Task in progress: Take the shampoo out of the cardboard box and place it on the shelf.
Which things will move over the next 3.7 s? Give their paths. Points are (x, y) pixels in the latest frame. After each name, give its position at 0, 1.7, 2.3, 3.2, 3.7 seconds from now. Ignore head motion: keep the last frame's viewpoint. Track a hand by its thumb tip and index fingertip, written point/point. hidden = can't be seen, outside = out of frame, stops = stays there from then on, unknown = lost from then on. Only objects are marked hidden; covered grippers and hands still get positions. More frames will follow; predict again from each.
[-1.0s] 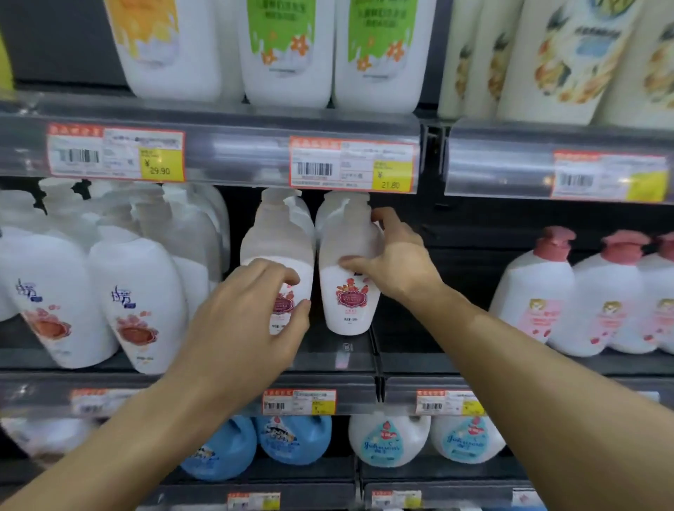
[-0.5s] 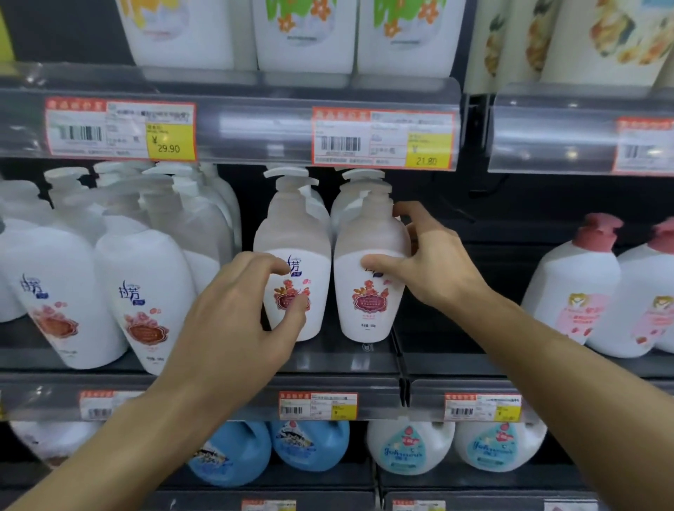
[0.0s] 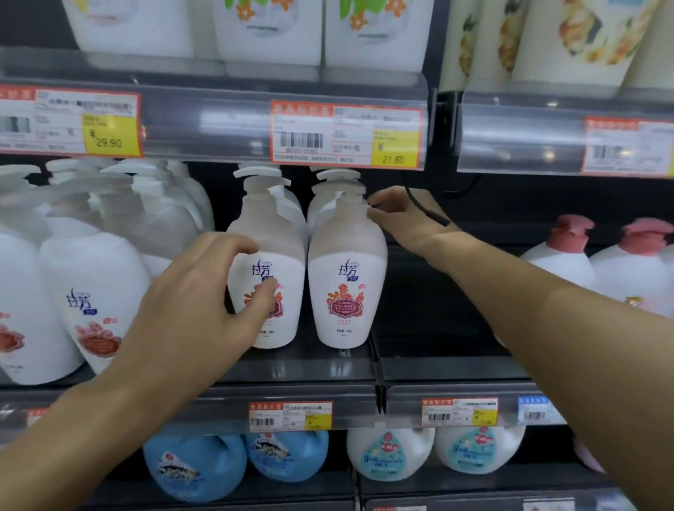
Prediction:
left hand: (272, 285)/(262, 251) (263, 291)/(239, 242) (255, 278)/(230, 224) (272, 278)/(244, 210) (272, 293)/(233, 221)
right hand: (361, 208)/(368, 203) (344, 208)/(340, 191) (383, 199)/(378, 205) (350, 261)/(367, 212) (347, 267)/(368, 212)

